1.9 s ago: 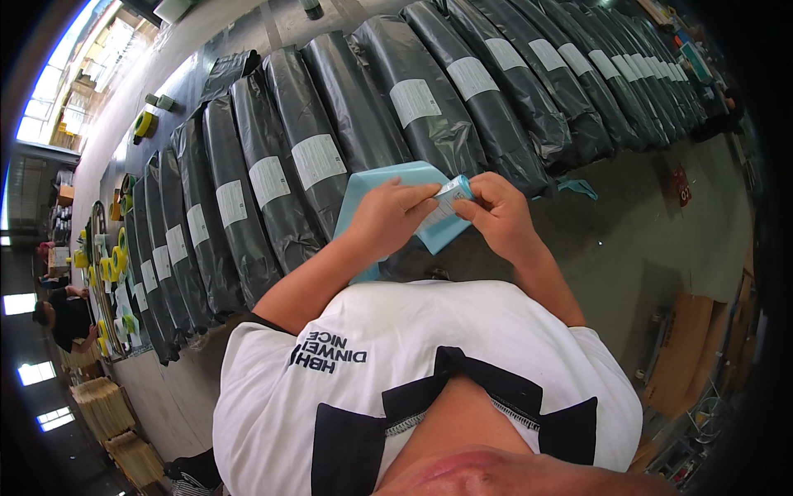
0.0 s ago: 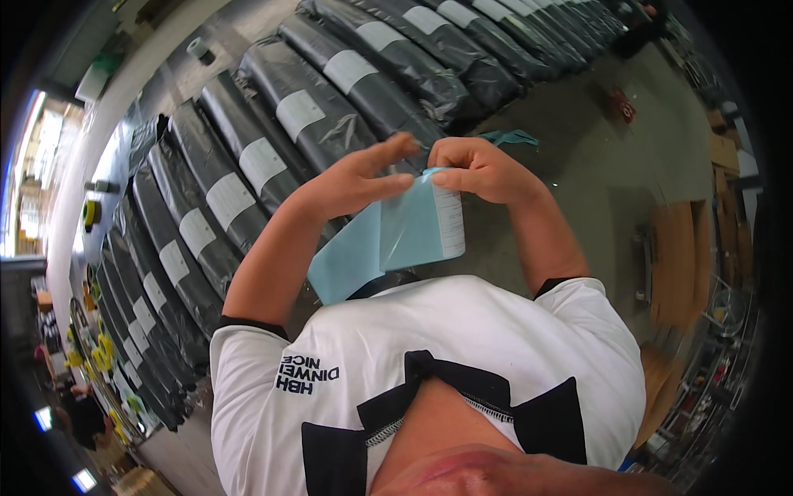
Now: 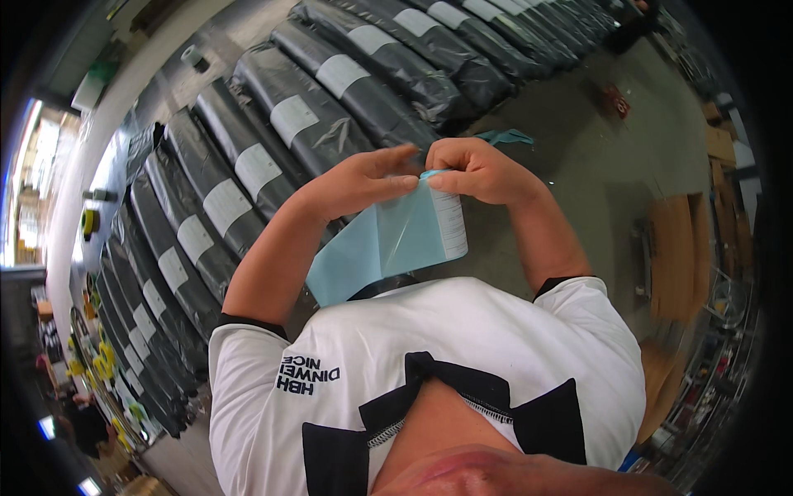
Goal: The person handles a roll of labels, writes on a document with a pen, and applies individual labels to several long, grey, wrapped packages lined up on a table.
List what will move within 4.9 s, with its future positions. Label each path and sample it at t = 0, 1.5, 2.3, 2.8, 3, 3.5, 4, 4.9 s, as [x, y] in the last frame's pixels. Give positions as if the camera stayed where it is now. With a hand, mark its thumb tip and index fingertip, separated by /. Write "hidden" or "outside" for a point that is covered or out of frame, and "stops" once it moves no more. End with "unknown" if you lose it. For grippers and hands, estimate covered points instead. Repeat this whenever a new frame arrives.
roll of white labels on blue backing: [435, 180] [658, 103] [657, 54] [649, 13] outside hidden hidden hidden
wide blue backing paper strip: [368, 244] [626, 75] [631, 25] [617, 3] outside [620, 0] [625, 3] [637, 10]
left hand: [410, 181]/[409, 157] [623, 62]/[621, 67] [627, 15]/[627, 18] outside outside outside outside [638, 8]/[635, 8]
right hand: [436, 183]/[448, 185] [669, 108]/[665, 106] [665, 59]/[661, 58] [654, 15]/[652, 17] outside outside unknown

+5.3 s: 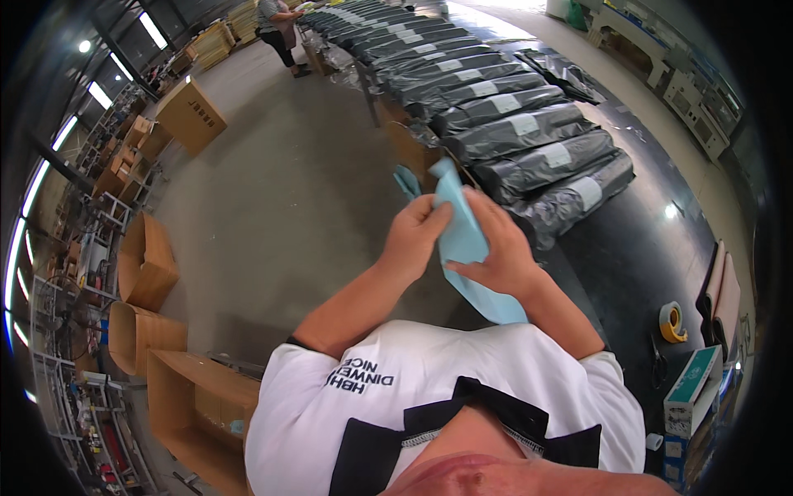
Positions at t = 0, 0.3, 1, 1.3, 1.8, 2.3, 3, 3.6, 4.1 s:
wide blue backing paper strip: [465, 242] [335, 196] [306, 131] [291, 109] [380, 144] hidden hidden hidden hidden
left hand: [448, 207]/[452, 204] [336, 196]/[324, 178] [288, 149]/[290, 147] [286, 103]/[287, 99] [306, 99]/[309, 99] [309, 86]/[312, 87] [272, 73]/[274, 73] [263, 55]/[264, 55] [268, 45]/[271, 44]
right hand: [457, 265]/[469, 196] [342, 197]/[325, 177] [297, 96]/[294, 89] [292, 111]/[299, 92] [386, 138]/[391, 142] [360, 136]/[365, 139] [298, 66]/[302, 67] [277, 41]/[278, 42] [285, 27]/[287, 25]

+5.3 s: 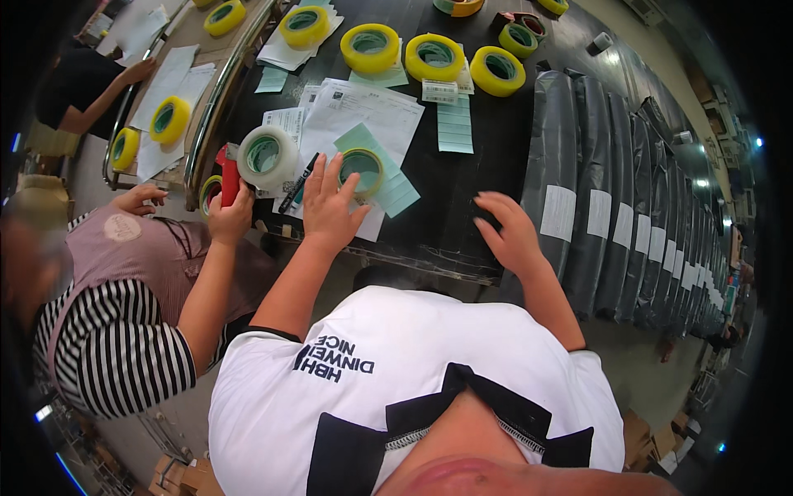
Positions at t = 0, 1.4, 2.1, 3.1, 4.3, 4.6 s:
narrow blue strip of barcode labels: [387, 181] [402, 170] [329, 193] [270, 204] [299, 197] [292, 183]
green and white pen: [299, 195] [299, 195] [299, 195] [298, 195] [334, 168] [327, 174]
thin, nearly used yellowish tape roll: [359, 172] [365, 194] [368, 178] stops
left hand: [362, 207]/[357, 180] [358, 218]/[361, 214] [291, 178]/[330, 164] [243, 208]/[234, 197] [272, 186]/[270, 172] [270, 182]/[287, 170]
right hand: [481, 223]/[481, 202] [420, 142]/[423, 132] [375, 216]/[366, 206] [315, 187]/[316, 189] [326, 197]/[315, 185] [309, 196]/[310, 168]

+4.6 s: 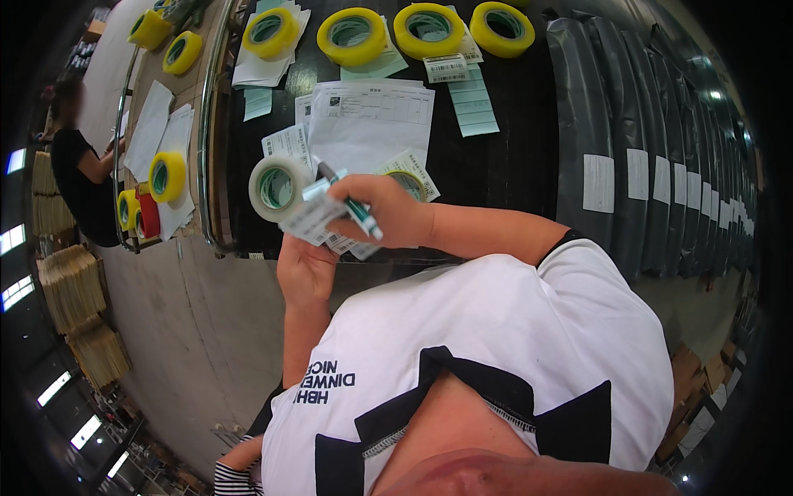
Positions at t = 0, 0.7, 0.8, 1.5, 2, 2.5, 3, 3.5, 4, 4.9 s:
narrow blue strip of barcode labels: [317, 216] [347, 225] [348, 222] [351, 214] [354, 213] [358, 220] [359, 232] [362, 241] [373, 250] [373, 245]
green and white pen: [353, 205] [434, 119] [431, 119] [417, 124] [417, 126] [415, 127] [441, 124] [442, 129] [448, 125] [471, 130]
left hand: [293, 224]/[307, 203] [323, 220]/[333, 205] [327, 218]/[337, 204] [330, 209]/[338, 197] [339, 206]/[347, 199] [345, 209]/[353, 204] [345, 221]/[353, 215] [357, 245]/[366, 235] [369, 257]/[375, 243] [368, 251]/[374, 239]
right hand: [340, 233]/[332, 206] [421, 126]/[414, 116] [413, 127]/[411, 118] [408, 131]/[406, 122] [409, 131]/[408, 121] [410, 129]/[407, 120] [431, 122]/[426, 111] [424, 125]/[425, 113] [424, 122]/[427, 116] [443, 124]/[446, 120]

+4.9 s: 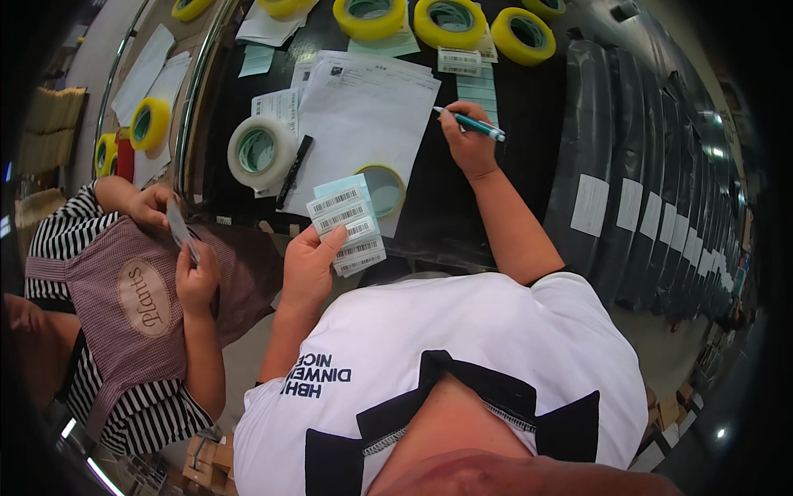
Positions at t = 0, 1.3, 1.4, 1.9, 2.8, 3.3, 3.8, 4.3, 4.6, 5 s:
narrow blue strip of barcode labels: [347, 224] [338, 223] [337, 223] [336, 223] [444, 212] [620, 343] [649, 312] [622, 293] [594, 281] [561, 250]
green and white pen: [472, 124] [443, 123] [444, 124] [441, 123] hidden hidden [509, 191] stops
left hand: [341, 230]/[350, 218] [330, 228]/[341, 216] [330, 227]/[341, 216] [328, 229]/[338, 218] [436, 235]/[450, 213] [623, 345]/[629, 292] [655, 311]/[657, 275] [636, 276]/[635, 266] [618, 226]/[619, 218] [591, 144]/[583, 137]
right hand: [444, 114]/[448, 112] [422, 121]/[425, 118] [422, 121]/[425, 118] [420, 123]/[423, 118] [473, 240]/[475, 211] [634, 344]/[620, 332] [649, 326]/[654, 309] [636, 279]/[628, 281] [595, 265]/[592, 257] [571, 224]/[578, 214]

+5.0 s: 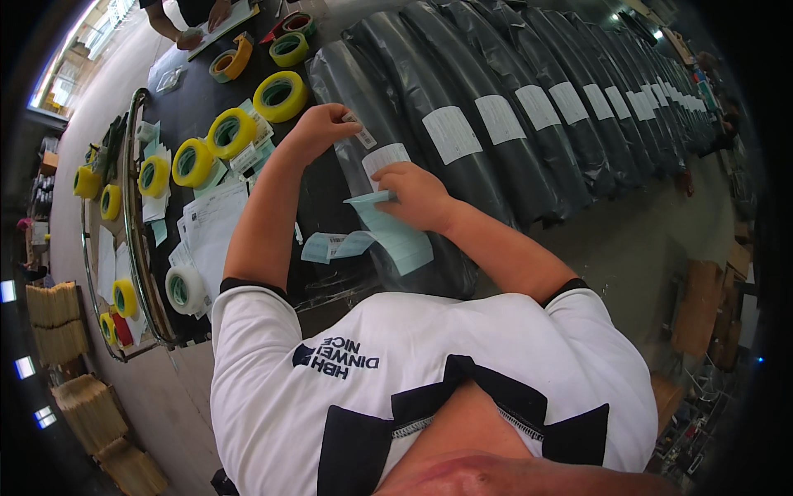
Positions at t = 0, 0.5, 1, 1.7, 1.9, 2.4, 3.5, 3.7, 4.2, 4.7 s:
narrow blue strip of barcode labels: [390, 233] [365, 225] [360, 226] [381, 213] [409, 213] [480, 218] [424, 212] [414, 204] [409, 191] [413, 174]
left hand: [356, 129]/[352, 128] [365, 131]/[364, 128] [368, 136]/[365, 128] [403, 151]/[401, 136] [419, 174]/[408, 137] [481, 186]/[466, 164] [421, 90]/[416, 93] [418, 87]/[413, 91] [422, 92]/[412, 95] [418, 82]/[400, 76]
right hand: [384, 205]/[384, 192] [386, 195]/[384, 185] [383, 179]/[381, 170] [427, 170]/[414, 160] [449, 167]/[439, 156] [498, 189]/[494, 189] [453, 165]/[454, 156] [443, 156]/[445, 145] [440, 144]/[441, 131] [439, 137]/[442, 129]

